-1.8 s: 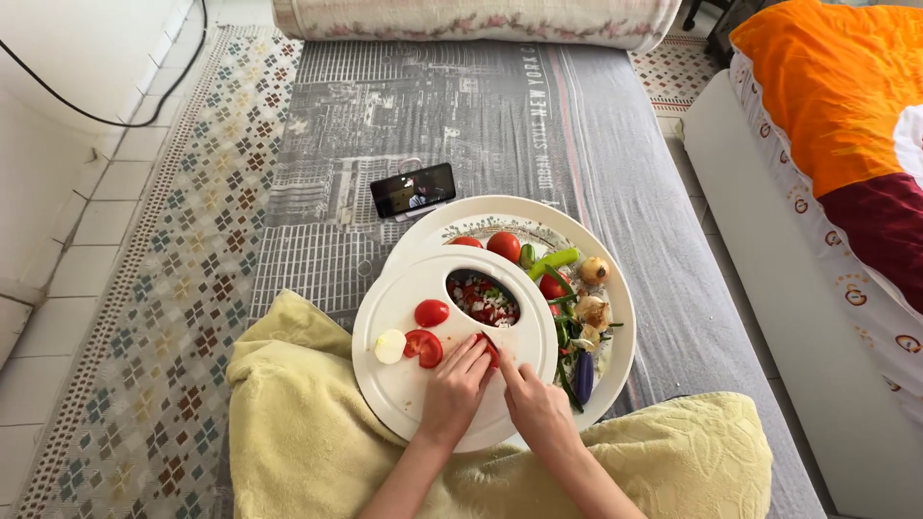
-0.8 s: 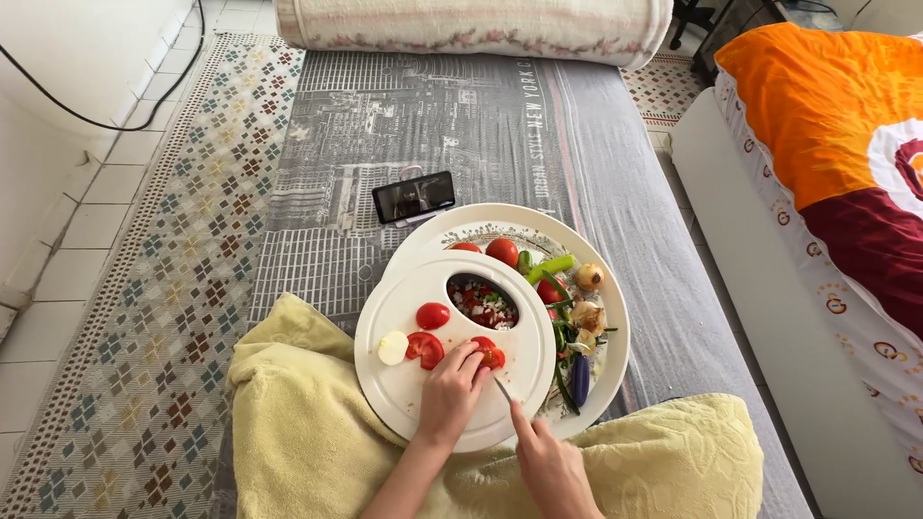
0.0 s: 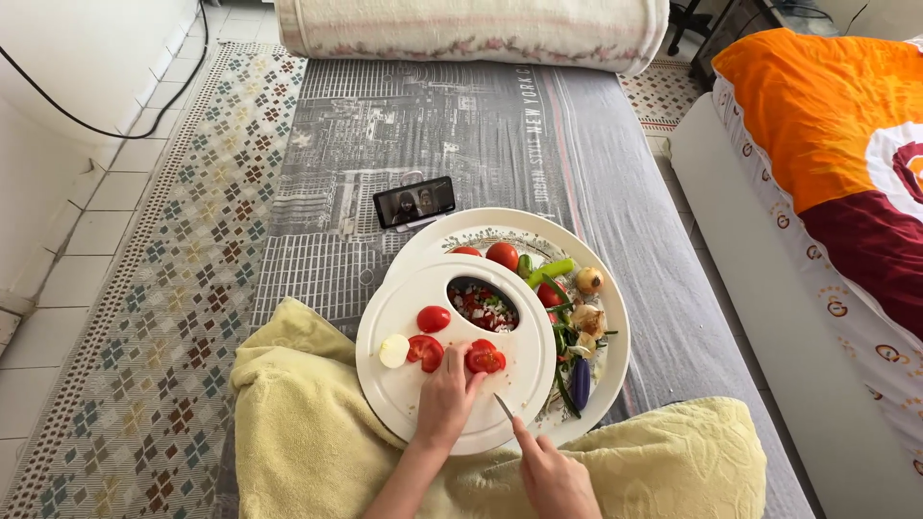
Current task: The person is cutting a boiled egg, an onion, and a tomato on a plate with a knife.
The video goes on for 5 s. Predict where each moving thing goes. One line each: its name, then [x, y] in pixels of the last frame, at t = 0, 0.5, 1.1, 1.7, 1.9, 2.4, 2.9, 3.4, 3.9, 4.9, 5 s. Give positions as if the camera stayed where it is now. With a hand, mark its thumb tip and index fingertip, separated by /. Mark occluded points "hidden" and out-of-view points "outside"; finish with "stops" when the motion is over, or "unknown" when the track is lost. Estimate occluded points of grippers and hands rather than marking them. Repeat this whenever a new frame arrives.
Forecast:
small black-handled knife: [506, 411] [479, 359] [477, 362] [480, 355] [480, 361] [557, 378] [525, 384] [497, 348] [505, 405] [483, 353] [487, 370]
left hand: [485, 370]/[467, 344] [472, 367]/[463, 343] [468, 366]/[460, 343] [472, 363]/[461, 342] [472, 363]/[463, 340] [466, 349]/[496, 340] [491, 379]/[475, 351] [493, 372]/[488, 359] [491, 368]/[487, 359] [476, 367]/[476, 358] [477, 366]/[476, 358]
right hand: [522, 459]/[515, 412] [491, 403]/[487, 363] [490, 403]/[485, 365] [491, 396]/[487, 359] [495, 401]/[490, 363] [554, 399]/[559, 373] [525, 397]/[529, 382] [504, 390]/[505, 347] [512, 454]/[509, 406] [488, 396]/[486, 357] [497, 417]/[496, 375]

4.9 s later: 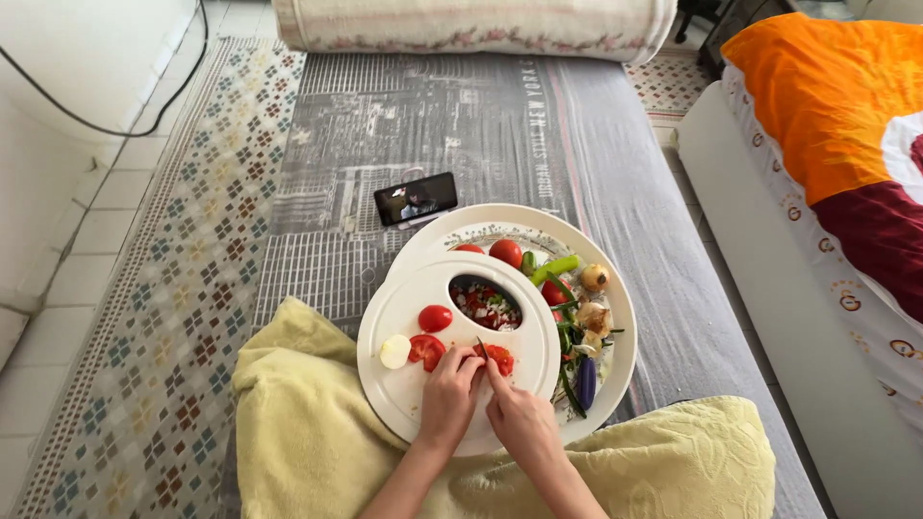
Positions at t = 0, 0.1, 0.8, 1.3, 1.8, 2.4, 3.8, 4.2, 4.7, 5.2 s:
small black-handled knife: [486, 356] [490, 373] [476, 356] [490, 383] [516, 376] [524, 362] [536, 350] [536, 322] [525, 346] [493, 358]
stack of tomato slices: [427, 350] [427, 350] [427, 350] [427, 350] [427, 350] [427, 350] [446, 356] [452, 358] [474, 363] [482, 358]
left hand: [479, 371]/[479, 361] [480, 369]/[479, 362] [475, 372]/[472, 365] [477, 368]/[474, 362] [511, 378]/[508, 367] [484, 363]/[484, 353] [420, 356]/[433, 336] [416, 369]/[445, 336] [464, 388]/[471, 363] [488, 376]/[483, 359]
right hand: [491, 400]/[489, 360] [501, 421]/[499, 378] [487, 403]/[482, 363] [502, 433]/[495, 384] [519, 418]/[520, 377] [532, 394]/[527, 359] [556, 355]/[550, 347] [554, 331]/[550, 322] [533, 366]/[529, 348] [504, 391]/[499, 353]

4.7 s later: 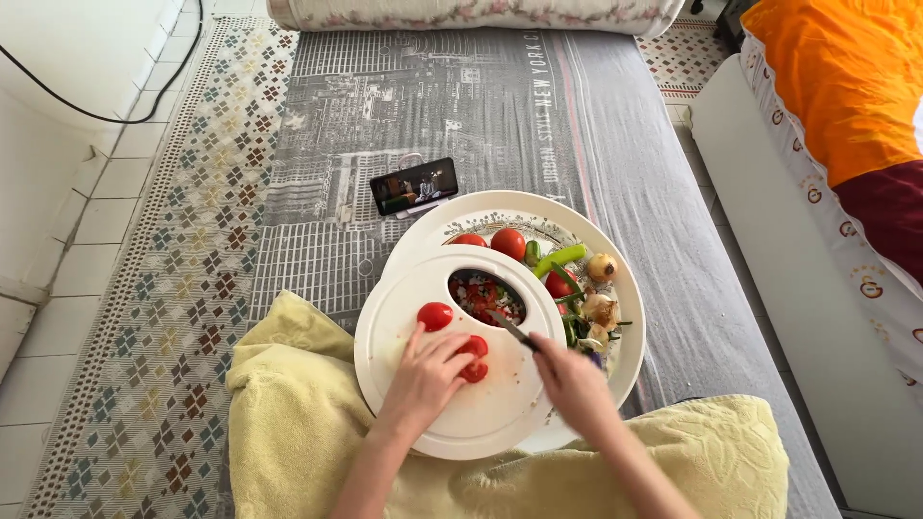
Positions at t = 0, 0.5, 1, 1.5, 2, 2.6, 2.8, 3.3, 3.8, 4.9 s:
small black-handled knife: [525, 339] [493, 351] [519, 391] [493, 374] [474, 343] [482, 358] [472, 348] [531, 394] [544, 389] [504, 347]
stack of tomato slices: [472, 358] [479, 352] [484, 353] [481, 353] [481, 355] [480, 355] [482, 355] [486, 356] [502, 350] [504, 358]
left hand: [462, 381]/[470, 356] [487, 370]/[482, 353] [484, 371]/[478, 353] [479, 371]/[475, 357] [471, 374]/[468, 359] [469, 371]/[467, 361] [462, 375]/[467, 361] [461, 350]/[481, 325] [497, 375]/[483, 347] [495, 372]/[493, 366]
right hand: [533, 360]/[530, 341] [504, 385]/[498, 346] [534, 438]/[528, 396] [511, 418]/[502, 374] [489, 386]/[484, 345] [492, 403]/[485, 358] [484, 392]/[480, 351] [541, 436]/[533, 393] [544, 413]/[552, 371] [506, 387]/[506, 349]

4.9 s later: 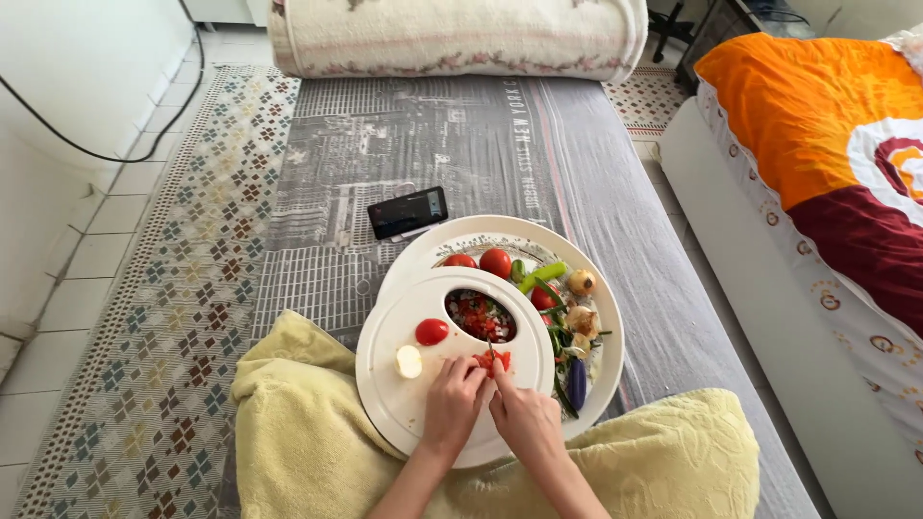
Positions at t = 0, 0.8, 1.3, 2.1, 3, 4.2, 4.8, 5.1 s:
small black-handled knife: [493, 356] [486, 375] [491, 375] [485, 406] [533, 356] [514, 368] [490, 368] [486, 370]
rounded tomato half: [431, 332] [431, 332] [431, 332] [431, 332] [439, 332] [477, 372] [473, 363] [472, 363]
left hand: [486, 378]/[483, 373] [479, 380]/[478, 376] [481, 389]/[453, 351] [464, 372]/[457, 354] [450, 342]/[433, 334] [483, 391]/[477, 362] [476, 378]/[468, 348] [474, 376]/[467, 348]
right hand: [496, 394]/[495, 358] [495, 421]/[490, 379] [499, 413]/[493, 366] [504, 450]/[492, 405] [537, 353]/[536, 345] [525, 381]/[522, 363] [503, 399]/[493, 366] [495, 405]/[490, 373]

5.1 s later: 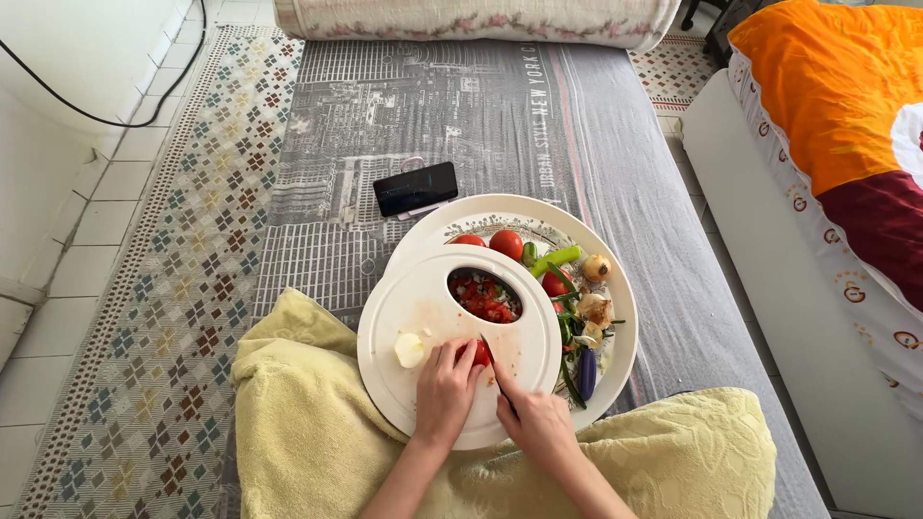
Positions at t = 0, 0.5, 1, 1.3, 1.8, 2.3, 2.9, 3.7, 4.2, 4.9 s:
small black-handled knife: [492, 359] [488, 360] [494, 375] [474, 343] [480, 368] [483, 385] [480, 386] [484, 398] [545, 391] [489, 372]
left hand: [479, 366]/[473, 338] [477, 366]/[471, 337] [475, 366]/[469, 338] [473, 362]/[468, 341] [469, 368]/[462, 339] [467, 367]/[461, 342] [463, 366]/[459, 345] [461, 360]/[457, 346] [463, 363]/[474, 349] [470, 370]/[472, 349]
right hand: [500, 396]/[496, 362] [496, 395]/[491, 358] [506, 423]/[501, 382] [485, 392]/[480, 354] [489, 410]/[484, 368] [497, 436]/[488, 391] [490, 434]/[484, 387] [500, 441]/[489, 397] [547, 422]/[546, 379] [497, 394]/[492, 363]

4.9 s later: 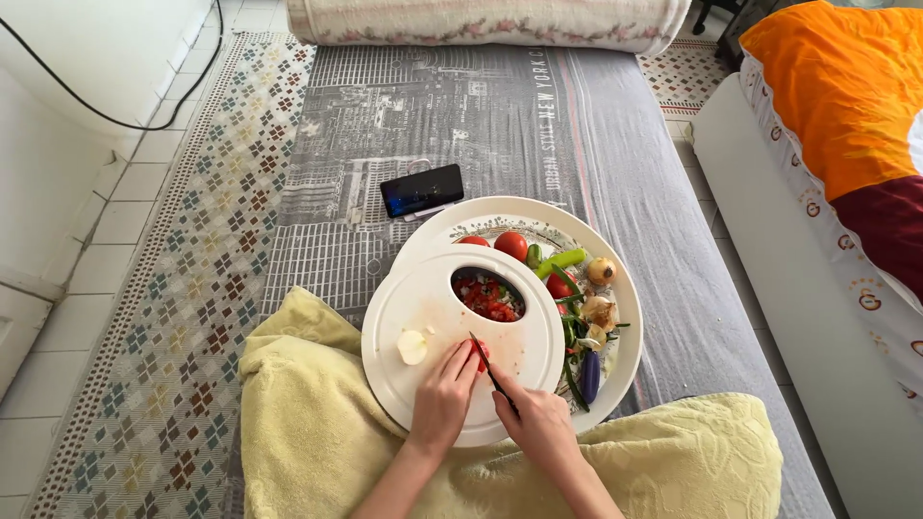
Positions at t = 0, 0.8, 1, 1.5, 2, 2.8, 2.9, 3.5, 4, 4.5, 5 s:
small black-handled knife: [490, 373] [484, 360] [479, 350] [497, 393] [472, 352] [491, 406] [496, 408] [474, 367] [466, 348] [472, 373] [479, 375]
left hand: [472, 372]/[474, 351] [465, 369]/[474, 355] [471, 369]/[474, 355] [473, 370]/[468, 350] [468, 366]/[465, 355] [469, 368]/[464, 356] [467, 368]/[462, 354] [460, 366]/[458, 359] [460, 362]/[459, 355] [460, 361]/[458, 356] [459, 360]/[453, 345]
right hand: [497, 396]/[494, 365] [494, 400]/[490, 364] [490, 397]/[487, 362] [505, 436]/[503, 397] [480, 391]/[477, 358] [507, 452]/[499, 408] [511, 456]/[502, 417] [482, 409]/[478, 371] [476, 390]/[473, 356] [482, 416]/[480, 373] [492, 418]/[486, 378]

